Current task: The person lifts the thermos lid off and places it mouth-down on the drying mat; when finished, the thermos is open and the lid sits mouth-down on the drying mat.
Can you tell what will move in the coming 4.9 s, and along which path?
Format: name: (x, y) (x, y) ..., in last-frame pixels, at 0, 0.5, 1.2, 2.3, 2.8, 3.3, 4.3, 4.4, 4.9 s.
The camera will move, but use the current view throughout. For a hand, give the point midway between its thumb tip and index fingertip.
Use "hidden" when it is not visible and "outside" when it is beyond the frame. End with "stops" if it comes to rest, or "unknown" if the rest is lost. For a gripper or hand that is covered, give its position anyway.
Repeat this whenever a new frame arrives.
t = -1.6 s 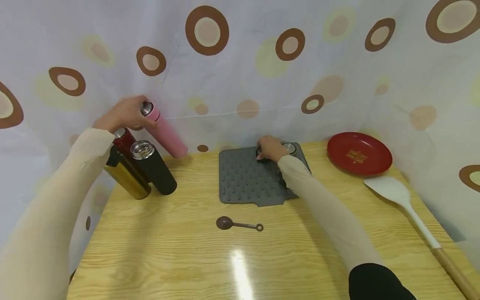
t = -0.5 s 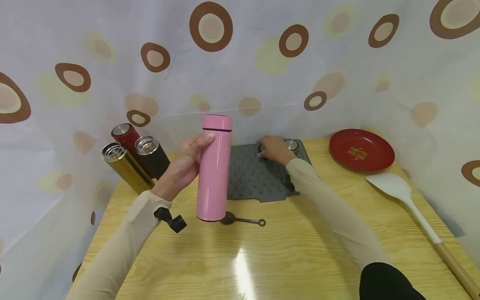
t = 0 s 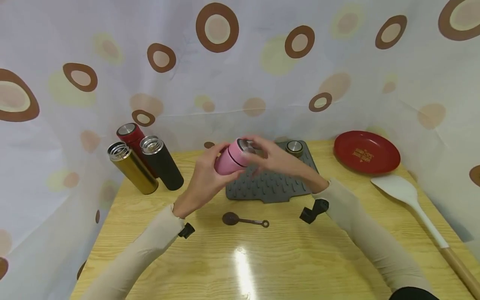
pink thermos body: (228, 162) (224, 167) (223, 167) (221, 173) (220, 174) (223, 176) (226, 176) (226, 175) (224, 178)
pink thermos lid: (243, 151) (264, 152) (267, 163) (262, 165) (260, 168) (261, 161) (267, 163) (269, 165) (263, 170)
left hand: (244, 159) (244, 167) (243, 164) (241, 172) (240, 174) (241, 173) (245, 173) (246, 173) (242, 176)
right hand: (246, 147) (258, 153) (267, 157) (268, 148) (260, 170) (266, 167) (276, 143) (275, 146) (268, 175)

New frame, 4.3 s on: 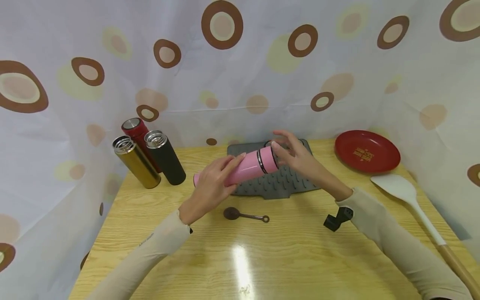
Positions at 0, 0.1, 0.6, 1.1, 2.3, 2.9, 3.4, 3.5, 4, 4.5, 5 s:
pink thermos body: (228, 172) (228, 170) (226, 174) (226, 175) (234, 165) (214, 168) (189, 160) (186, 163) (176, 170) (168, 172) (167, 169)
pink thermos lid: (269, 159) (271, 162) (264, 166) (267, 167) (273, 149) (298, 150) (304, 160) stops
left hand: (246, 169) (247, 169) (244, 172) (245, 174) (237, 165) (221, 162) (195, 155) (193, 158) (183, 166) (174, 167) (172, 165)
right hand: (277, 140) (276, 143) (269, 171) (267, 165) (279, 161) (297, 151) (303, 160) stops

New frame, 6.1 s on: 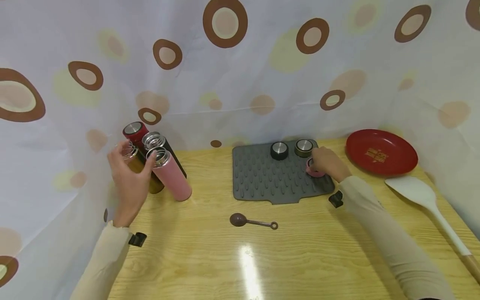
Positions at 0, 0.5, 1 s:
left hand: (152, 148) (145, 115) (154, 135)

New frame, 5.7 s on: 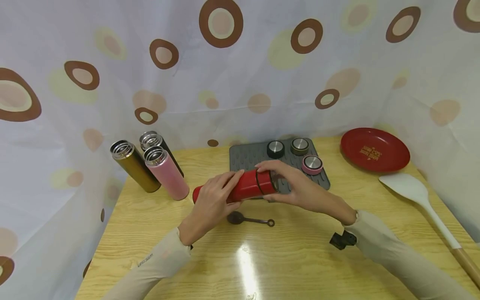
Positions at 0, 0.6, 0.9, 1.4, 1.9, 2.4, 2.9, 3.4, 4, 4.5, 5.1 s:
red thermos body: (227, 188) (228, 187) (229, 186) (227, 182) (226, 178) (225, 180) (224, 180) (226, 183) (226, 184) (229, 175) (214, 179)
red thermos lid: (266, 182) (270, 180) (270, 179) (270, 179) (268, 170) (266, 175) (267, 173) (268, 176) (277, 168) (284, 164) (280, 168)
left hand: (248, 186) (251, 185) (252, 184) (250, 180) (250, 176) (248, 177) (246, 177) (247, 181) (241, 181) (236, 176) (223, 172)
right hand: (267, 183) (275, 160) (268, 176) (270, 184) (277, 158) (270, 175) (274, 179) (274, 181) (283, 171) (286, 164) (281, 168)

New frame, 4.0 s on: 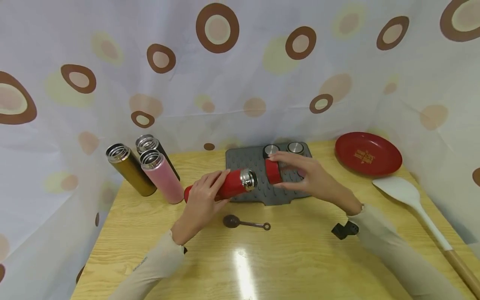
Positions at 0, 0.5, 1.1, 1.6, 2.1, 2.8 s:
red thermos body: (222, 187) (225, 178) (210, 182) (190, 185) (180, 185) (179, 180)
left hand: (237, 184) (232, 179) (219, 175) (198, 180) (188, 181) (188, 184)

